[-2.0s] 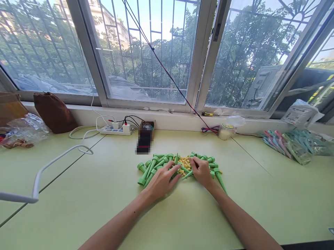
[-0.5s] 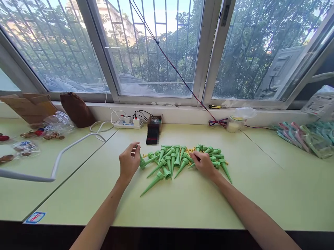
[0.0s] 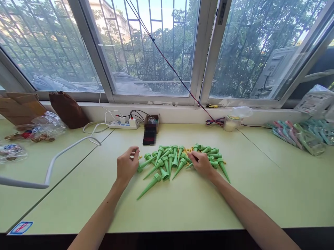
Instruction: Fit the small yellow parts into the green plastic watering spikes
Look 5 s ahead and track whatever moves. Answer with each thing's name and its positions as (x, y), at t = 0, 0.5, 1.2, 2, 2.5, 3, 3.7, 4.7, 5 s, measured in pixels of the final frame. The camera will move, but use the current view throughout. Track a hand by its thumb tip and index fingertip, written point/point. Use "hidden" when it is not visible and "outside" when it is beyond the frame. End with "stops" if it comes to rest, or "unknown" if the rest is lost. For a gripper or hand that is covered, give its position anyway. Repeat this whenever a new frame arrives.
green plastic watering spike: (180, 167) (180, 167) (180, 167) (180, 167) (180, 167) (180, 167) (189, 173) (192, 180) (193, 181)
left hand: (138, 151)/(140, 150) (139, 152)/(139, 150) (154, 163)/(154, 166) (150, 167)/(156, 162) (150, 161)/(153, 157) (170, 155)/(168, 157) (193, 177)/(191, 179) (196, 184)/(191, 186) (196, 185)/(190, 186)
right hand: (188, 154)/(194, 162) (188, 154)/(194, 163) (188, 154)/(194, 163) (188, 154)/(195, 162) (187, 154)/(194, 162) (186, 154)/(193, 162) (192, 151)/(190, 151) (188, 155)/(186, 158) (188, 155)/(186, 158)

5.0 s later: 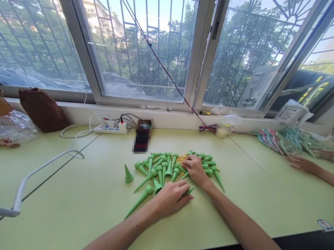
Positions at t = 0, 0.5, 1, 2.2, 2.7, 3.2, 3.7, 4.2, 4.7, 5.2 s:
green plastic watering spike: (188, 192) (188, 193) (189, 193) (189, 192) (182, 177) (165, 166) (166, 161) (169, 160) stops
small yellow plastic part: hidden hidden hidden hidden hidden (182, 159) (178, 162) (175, 163) stops
left hand: (191, 196)/(185, 199) (191, 197)/(185, 199) (192, 197)/(185, 199) (191, 198)/(185, 199) (185, 182)/(180, 189) (166, 155)/(169, 164) (172, 158)/(170, 165) (176, 162)/(171, 167) stops
right hand: (182, 163)/(180, 167) (182, 163)/(180, 165) (183, 163)/(180, 165) (182, 166)/(181, 166) (184, 160)/(181, 160) (184, 160)/(180, 160) (181, 164)/(177, 164) (180, 166)/(176, 165) stops

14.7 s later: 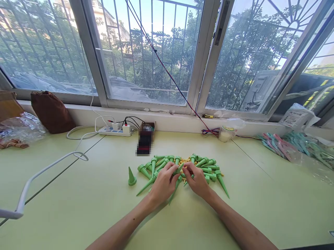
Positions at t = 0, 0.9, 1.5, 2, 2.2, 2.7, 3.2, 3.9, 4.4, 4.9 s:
green plastic watering spike: (178, 169) (175, 163) (177, 165) (178, 165) (177, 165) (174, 162) (173, 161) (173, 161) (175, 163) (177, 165)
left hand: (178, 173)/(182, 173) (175, 166)/(177, 171) (177, 169)/(179, 171) (178, 170)/(179, 169) (178, 170)/(180, 168) (178, 166)/(179, 165) (178, 165)/(179, 165) (179, 166)/(178, 167) (178, 168)/(177, 169) (180, 170)/(180, 171)
right hand: (183, 168)/(183, 171) (182, 170)/(179, 167) (182, 170)/(183, 177) (183, 169)/(186, 179) (182, 170)/(186, 179) (180, 174)/(178, 169) (180, 173)/(177, 170) (180, 173)/(177, 170) (181, 172)/(178, 172) (182, 170)/(179, 175)

